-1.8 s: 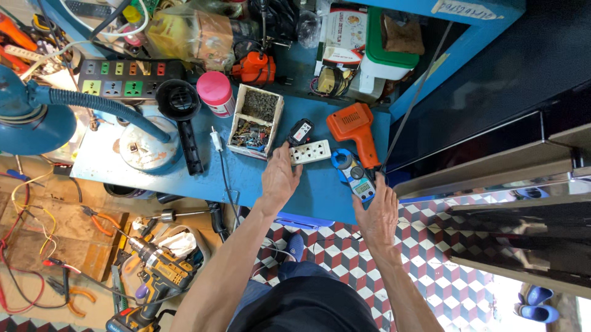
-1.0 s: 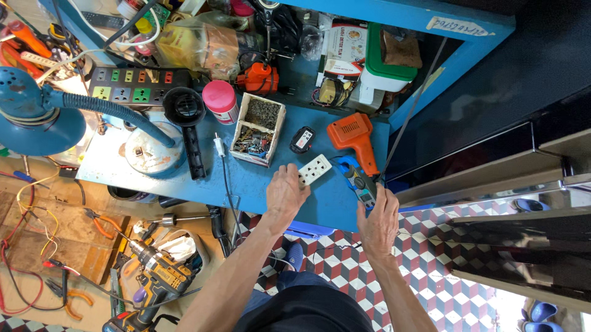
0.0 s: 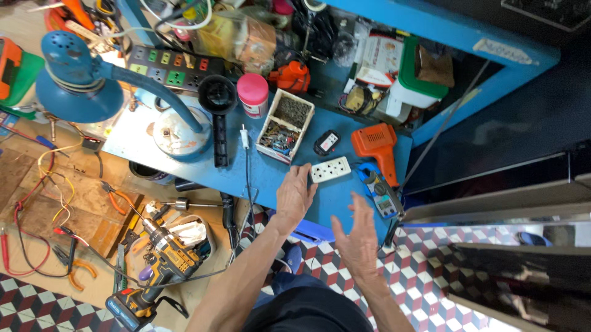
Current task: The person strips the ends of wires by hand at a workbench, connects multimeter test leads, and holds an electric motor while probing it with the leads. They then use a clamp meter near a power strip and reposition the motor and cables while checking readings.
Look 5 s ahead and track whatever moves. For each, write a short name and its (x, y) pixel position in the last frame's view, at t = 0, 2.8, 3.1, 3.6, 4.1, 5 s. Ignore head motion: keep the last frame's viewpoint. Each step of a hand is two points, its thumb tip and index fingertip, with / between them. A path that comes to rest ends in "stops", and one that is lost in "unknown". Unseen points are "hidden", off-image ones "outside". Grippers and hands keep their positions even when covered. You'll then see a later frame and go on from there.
dark power cord with white plug: (249, 198) hidden (276, 259) (273, 249) (272, 248) (250, 254)
left hand: (315, 186)/(309, 164) (96, 135)/(90, 131) (90, 149)/(85, 147) (88, 155)/(83, 152) (89, 153)/(85, 150) (86, 135)/(83, 133)

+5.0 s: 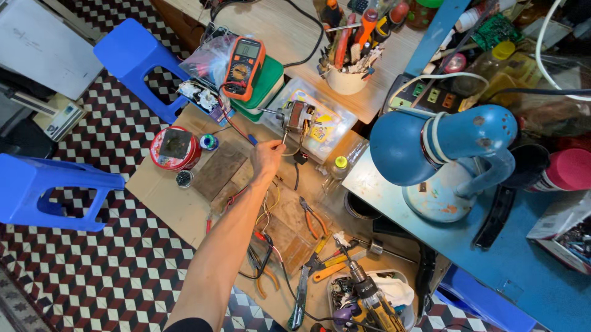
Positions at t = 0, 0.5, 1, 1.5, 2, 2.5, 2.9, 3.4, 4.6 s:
left hand: (285, 142)/(280, 138) (284, 152)/(279, 146) (285, 174)/(278, 161) (391, 326)/(394, 307) (391, 330)/(391, 330) (389, 319)/outside (373, 310)/outside (258, 320)/outside (171, 274)/(194, 291)
right hand: (557, 247)/(569, 242) outside outside outside outside outside outside/(408, 325) outside/(333, 311) (191, 319)/(203, 301)

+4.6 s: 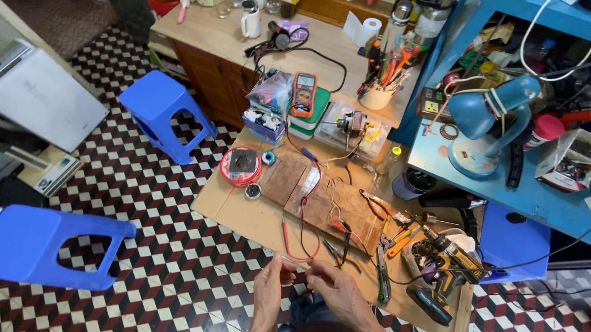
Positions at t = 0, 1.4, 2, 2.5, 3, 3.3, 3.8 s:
left hand: (275, 256)/(292, 270) (302, 198)/(305, 208) (304, 200)/(305, 206) (303, 206)/(304, 211) (303, 204)/(303, 211) (302, 207)/(303, 213) (300, 208)/(301, 214)
right hand: (311, 280)/(310, 270) (322, 230)/(325, 227) (318, 228)/(322, 227) (315, 231)/(318, 229) (314, 230)/(318, 229) (314, 232)/(317, 230) (306, 234)/(311, 232)

